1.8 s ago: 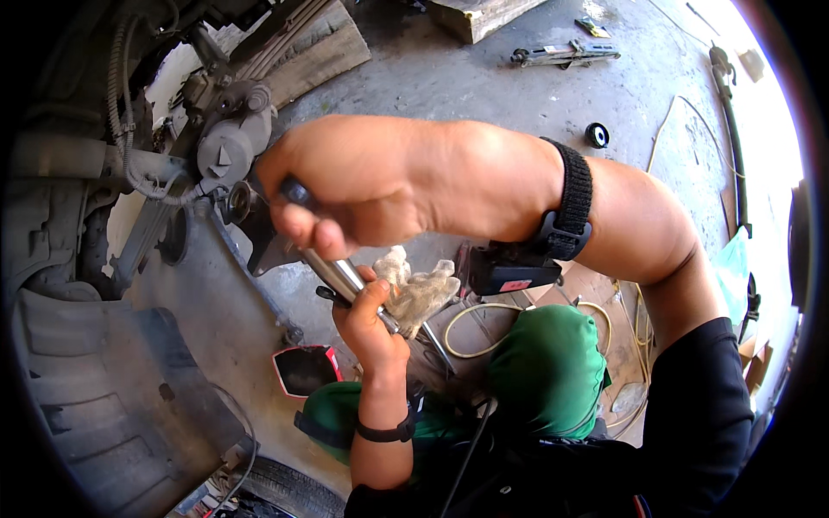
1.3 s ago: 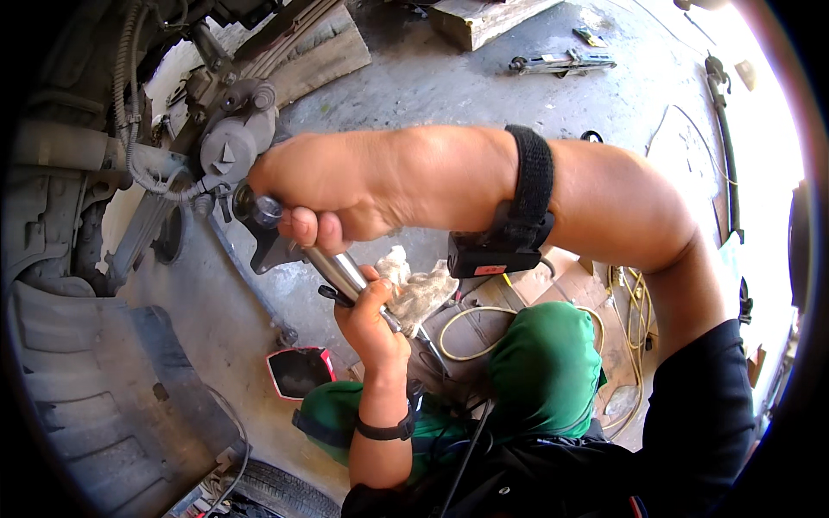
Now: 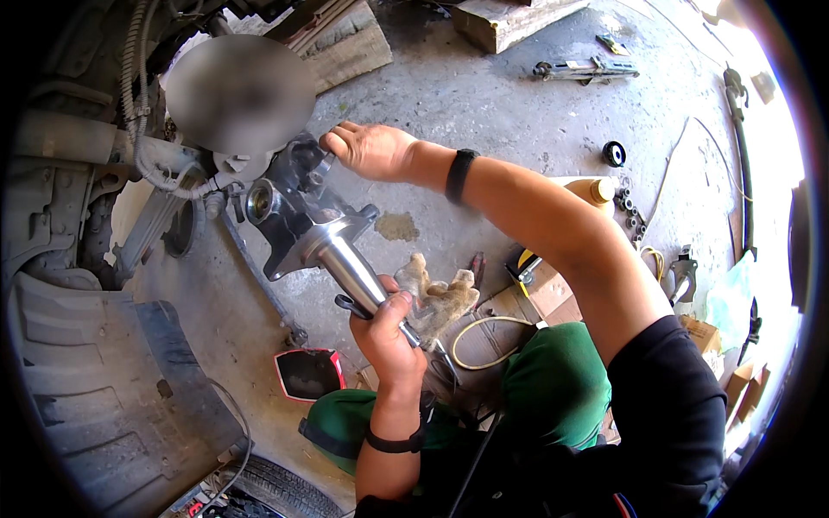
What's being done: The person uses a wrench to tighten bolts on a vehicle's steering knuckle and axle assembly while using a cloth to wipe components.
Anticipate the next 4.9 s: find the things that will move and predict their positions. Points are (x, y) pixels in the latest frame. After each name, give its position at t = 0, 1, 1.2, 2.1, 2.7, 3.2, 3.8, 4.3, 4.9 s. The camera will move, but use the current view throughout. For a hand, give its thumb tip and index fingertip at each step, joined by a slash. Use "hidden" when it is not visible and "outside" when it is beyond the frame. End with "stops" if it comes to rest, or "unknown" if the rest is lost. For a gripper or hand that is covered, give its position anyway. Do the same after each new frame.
long offset ring wrench: (334, 153) (391, 181) (390, 202) (386, 162) (332, 153) (379, 199) (382, 191) (392, 221) (267, 103)
small metal wrench: (358, 310) (362, 283) (354, 287) (358, 302) (357, 307) (360, 297) stops
left hand: (399, 297)/(393, 285) (413, 274)/(407, 268) (404, 279)/(403, 281) (407, 292)/(398, 282) (403, 293)/(395, 282) (406, 288)/(400, 280) stops
right hand: (343, 153)/(332, 144) (397, 202)/(403, 188) (380, 231)/(398, 230) (399, 177)/(399, 165) (340, 151)/(330, 141) (392, 214)/(391, 199) (392, 205)/(395, 192) (401, 242)/(412, 231) (216, 68)/(251, 59)

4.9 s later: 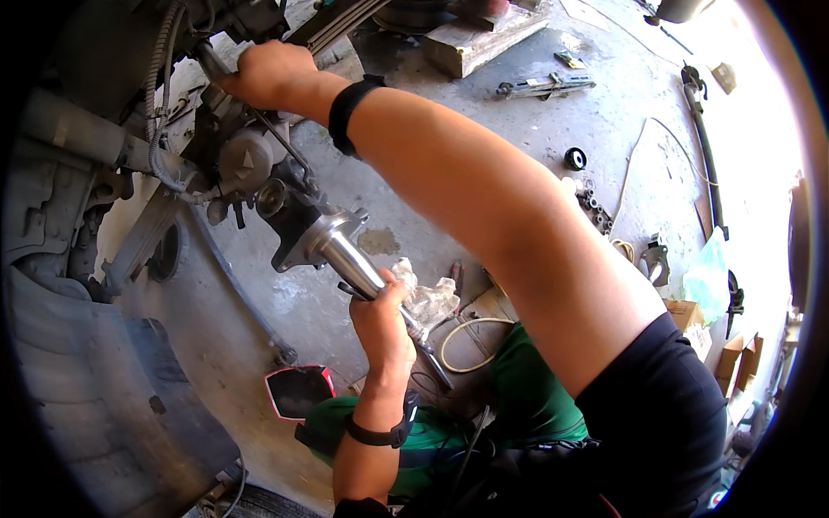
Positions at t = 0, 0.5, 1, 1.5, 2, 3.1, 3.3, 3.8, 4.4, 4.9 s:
long offset ring wrench: (264, 122) (287, 133) (364, 179) (364, 207) (359, 237) (370, 214) (376, 237) (334, 203) (276, 116) (366, 242)
right hand: (221, 86)/(250, 81) (254, 115)/(264, 112) (352, 192)/(343, 173) (352, 216)/(337, 200) (346, 228)/(346, 224) (344, 207)/(341, 192) (352, 224)/(343, 213) (302, 194)/(309, 174) (278, 133)/(296, 135) (331, 227)/(334, 204)

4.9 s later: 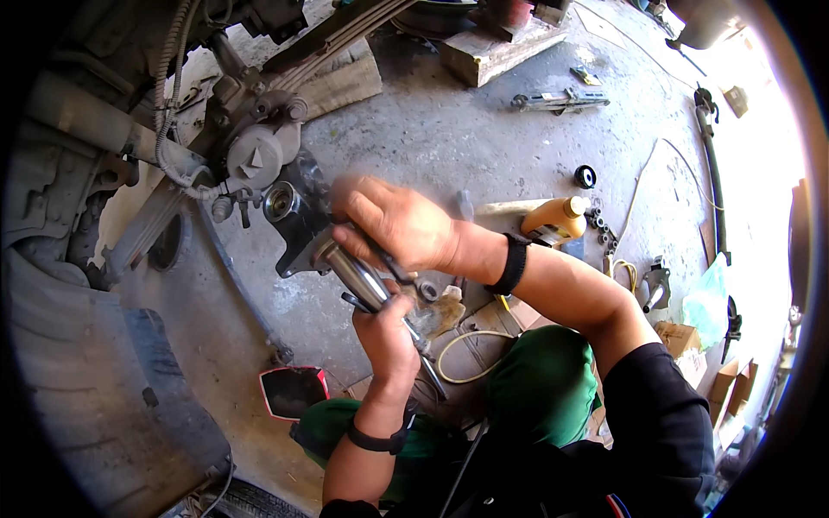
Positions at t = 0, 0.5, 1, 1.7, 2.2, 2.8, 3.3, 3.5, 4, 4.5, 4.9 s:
long offset ring wrench: (378, 251) (386, 245) (283, 145) (356, 148) (388, 243) (289, 140) (382, 186) (392, 242) (386, 248) (286, 133) (379, 196)
right hand: (343, 233)/(348, 209) (361, 234)/(361, 215) (273, 139)/(291, 151) (329, 150)/(327, 143) (364, 234)/(354, 218) (282, 129)/(298, 145) (338, 169)/(357, 168) (354, 221)/(363, 213) (354, 231)/(357, 222) (264, 130)/(280, 140) (332, 177)/(355, 177)

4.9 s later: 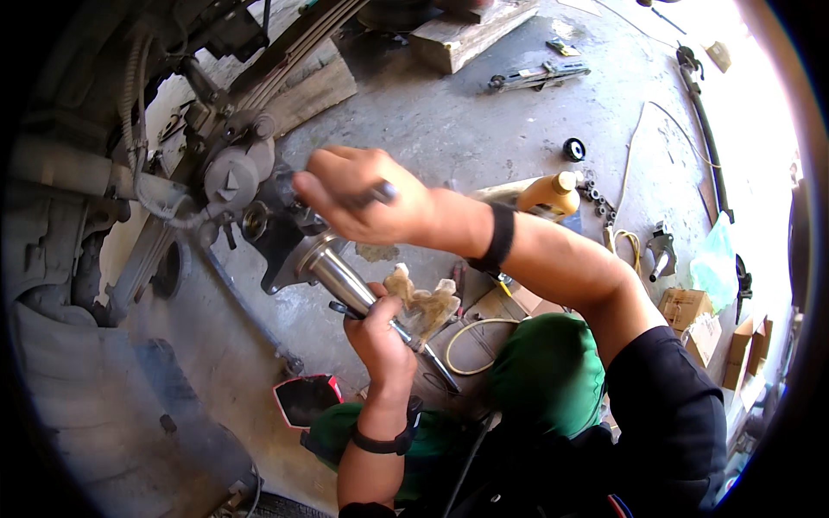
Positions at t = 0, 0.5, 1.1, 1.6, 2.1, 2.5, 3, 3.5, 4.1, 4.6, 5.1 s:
long offset ring wrench: (350, 202) (369, 256) (260, 142) (363, 247) (366, 259) (354, 252) (265, 146) (368, 236) (372, 256) (334, 227) (267, 156)
right hand: (300, 190)/(323, 186) (339, 247)/(342, 234) (234, 128)/(256, 134) (324, 231)/(343, 222) (339, 252)/(344, 237) (311, 234)/(325, 218) (252, 134)/(268, 137) (330, 227)/(334, 216) (343, 244)/(342, 233) (292, 215)/(307, 200) (246, 143)/(261, 151)

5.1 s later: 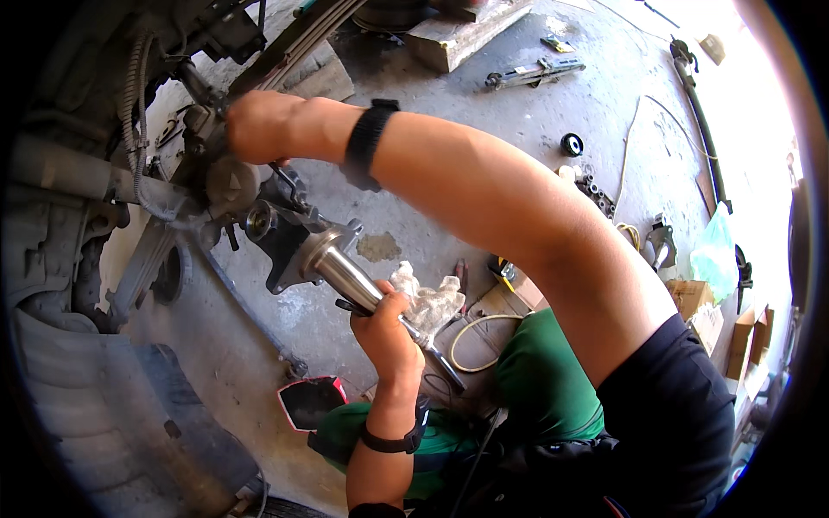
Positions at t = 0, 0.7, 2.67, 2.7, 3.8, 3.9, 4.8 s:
long offset ring wrench: (268, 158) (363, 241) (369, 246) (368, 244) (356, 216) (364, 250) (346, 261)
left hand: (399, 296)/(391, 289) (397, 297)/(390, 289) (400, 297)/(388, 283) (400, 297)/(388, 283) (399, 296)/(392, 288) (398, 296)/(391, 288) (384, 279)/(378, 258)
right hand: (247, 146)/(262, 153) (329, 235)/(343, 222) (357, 260)/(358, 247) (356, 260)/(359, 246) (314, 210)/(340, 200) (325, 241)/(350, 229) (313, 272)/(340, 269)

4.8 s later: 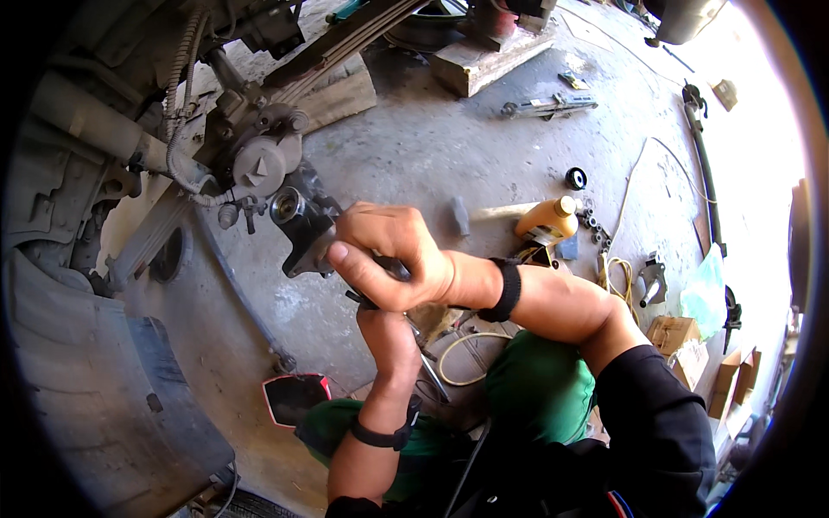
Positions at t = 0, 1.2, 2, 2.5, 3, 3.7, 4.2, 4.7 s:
long offset ring wrench: (369, 253) (355, 175) (357, 204) (338, 188) (321, 157) (340, 162) (368, 194) (366, 217)
small metal wrench: (363, 302) (365, 303) (367, 302) (381, 310) (395, 298) (369, 298) (368, 305) (369, 306)
left hand: (393, 280)/(388, 260) (406, 297)/(400, 288) (409, 295)/(401, 288) (423, 303)/(418, 299) (431, 295)/(428, 290) (411, 294)/(404, 285) stops
right hand: (339, 258)/(362, 260) (324, 141)/(335, 176) (319, 183)/(335, 207) (283, 176)/(291, 178) (279, 118)/(283, 122) (298, 139)/(306, 160) (333, 179)/(352, 199) (335, 209)/(337, 229)

